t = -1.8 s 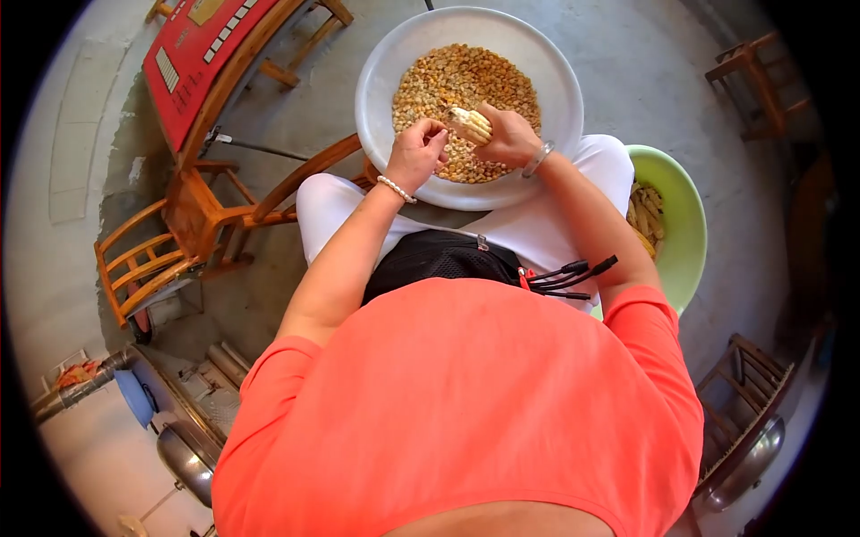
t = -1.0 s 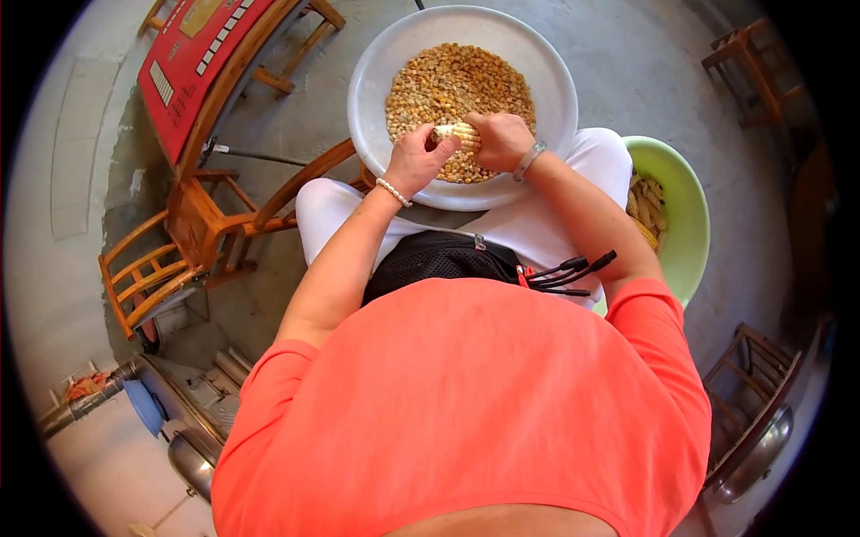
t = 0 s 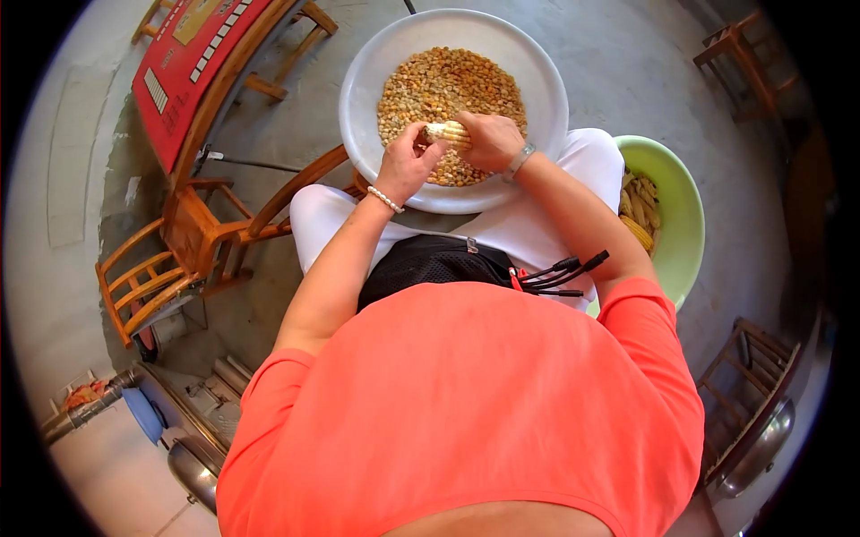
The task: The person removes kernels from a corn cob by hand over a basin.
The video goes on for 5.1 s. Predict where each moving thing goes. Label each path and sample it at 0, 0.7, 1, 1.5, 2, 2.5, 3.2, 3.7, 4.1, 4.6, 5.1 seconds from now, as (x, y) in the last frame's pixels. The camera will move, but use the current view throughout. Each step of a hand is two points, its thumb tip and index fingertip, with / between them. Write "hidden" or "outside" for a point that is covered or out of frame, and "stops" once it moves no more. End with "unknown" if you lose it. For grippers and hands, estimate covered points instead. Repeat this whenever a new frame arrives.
right hand: (468, 144)/(464, 130) (471, 154)/(464, 137) (469, 157)/(467, 145) (469, 157)/(465, 146) (467, 158)/(464, 148) (475, 153)/(472, 145) stops

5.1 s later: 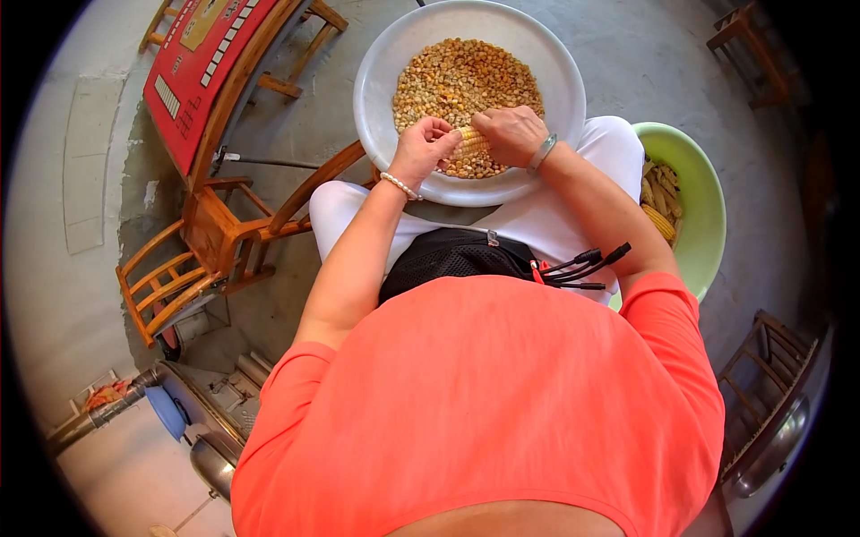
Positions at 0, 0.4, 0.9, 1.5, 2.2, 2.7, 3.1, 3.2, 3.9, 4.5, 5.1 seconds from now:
pale yellow corn cob: (473, 142) (474, 143) (478, 143) (468, 105) (422, 152) (429, 156) (438, 159) (438, 160) (450, 166) stops
left hand: (458, 132)/(454, 133) (454, 137)/(452, 133) (463, 145)/(461, 136) (450, 121)/(431, 105) (430, 137)/(442, 132) (442, 141)/(451, 141) (460, 155)/(459, 151) (461, 156)/(459, 152) (477, 161)/(468, 153) (472, 158)/(468, 147) (471, 156)/(466, 146)
right hand: (490, 135)/(487, 131) (484, 150)/(482, 132) (493, 152)/(490, 142) (470, 127)/(473, 97) (452, 91)/(436, 92) (446, 107)/(439, 105) (452, 120)/(448, 107) (452, 120)/(450, 108) (461, 104)/(459, 119) (467, 114)/(463, 116) (475, 116)/(463, 115)

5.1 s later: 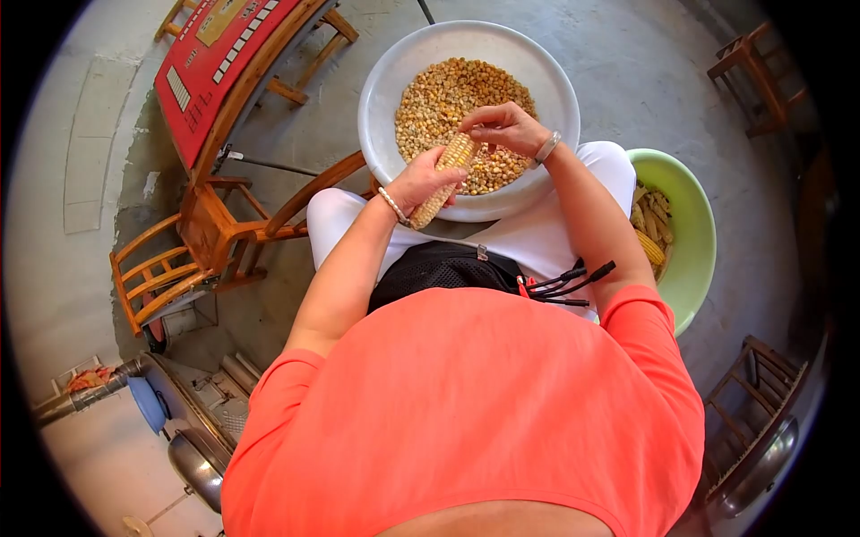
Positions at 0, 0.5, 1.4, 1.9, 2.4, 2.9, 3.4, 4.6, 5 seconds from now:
left hand: (465, 172)/(462, 162) (463, 171)/(462, 165) (466, 171)/(462, 167) (470, 176)/(463, 170) (469, 171)/(464, 163) (450, 156)/(460, 151) (453, 156)/(460, 157) stops

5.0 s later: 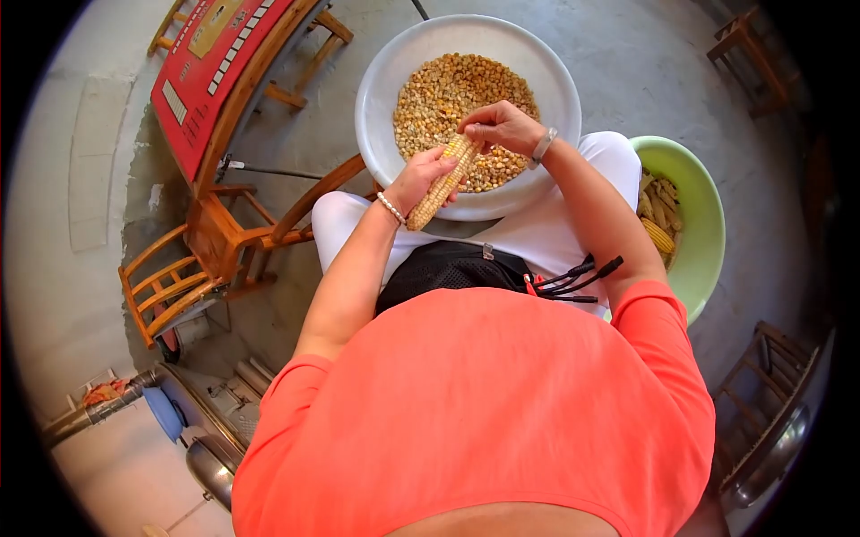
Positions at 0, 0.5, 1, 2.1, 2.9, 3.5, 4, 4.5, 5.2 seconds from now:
left hand: (456, 159)/(465, 160) (472, 173)/(471, 159) (451, 155)/(466, 153) (455, 158)/(465, 163) (456, 158)/(462, 153) (442, 148)/(460, 154) (471, 168)/(472, 163) (450, 156)/(462, 157) (466, 165)/(467, 163)
right hand: (465, 130)/(460, 132) (463, 128)/(463, 136) (479, 122)/(469, 123) (468, 134)/(464, 137) (478, 112)/(467, 116) (465, 121)/(456, 121) (468, 118)/(469, 133) (470, 128)/(461, 125) (466, 123)/(463, 126)

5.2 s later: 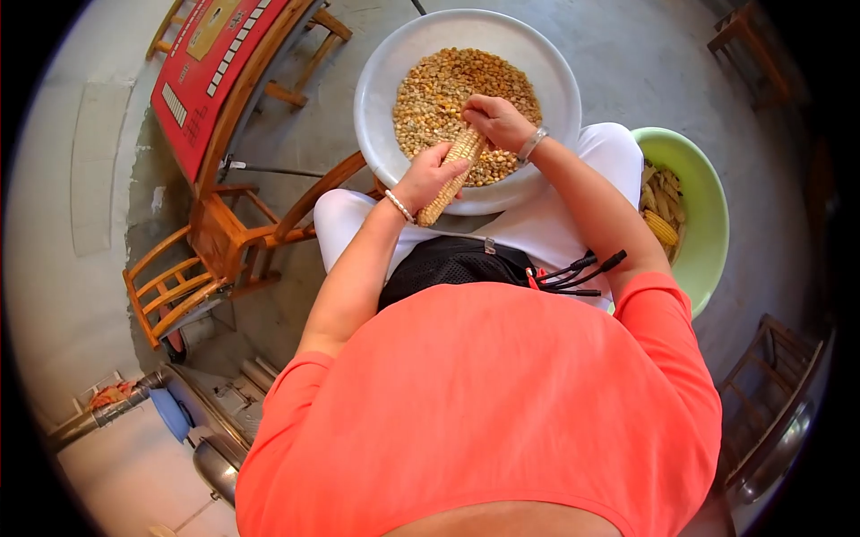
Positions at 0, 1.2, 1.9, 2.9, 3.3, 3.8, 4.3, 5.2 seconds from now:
left hand: (467, 160)/(467, 157) (459, 152)/(457, 133) (470, 157)/(463, 138) (475, 172)/(472, 154) (473, 173)/(471, 157) (464, 156)/(468, 149) (465, 160)/(459, 135) (468, 166)/(465, 138)
right hand: (465, 117)/(463, 120) (458, 130)/(455, 129) (461, 127)/(459, 134) (467, 133)/(467, 135) (469, 136)/(467, 142) (467, 119)/(462, 126) (473, 118)/(468, 121) (466, 123)/(471, 126)

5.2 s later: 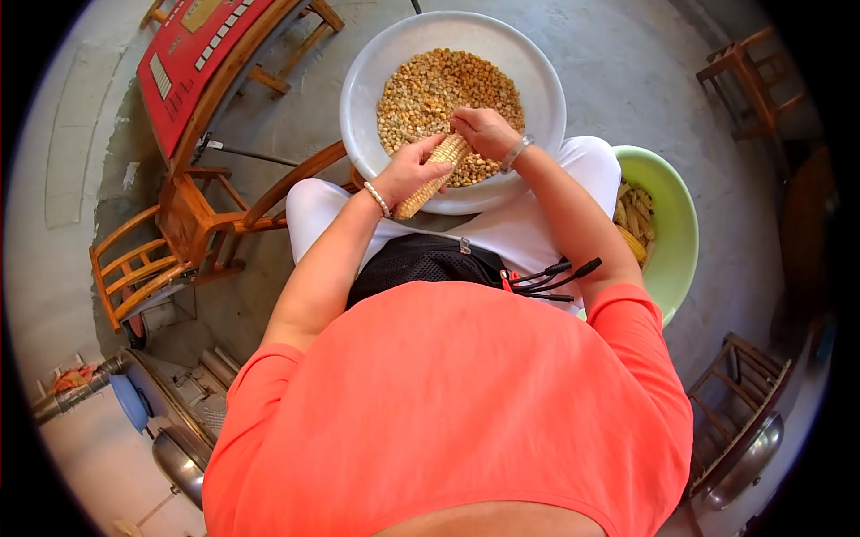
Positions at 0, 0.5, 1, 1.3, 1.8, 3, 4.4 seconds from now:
left hand: (450, 165)/(448, 138) (444, 152)/(448, 145) (457, 168)/(454, 142) (452, 167)/(451, 153) stops

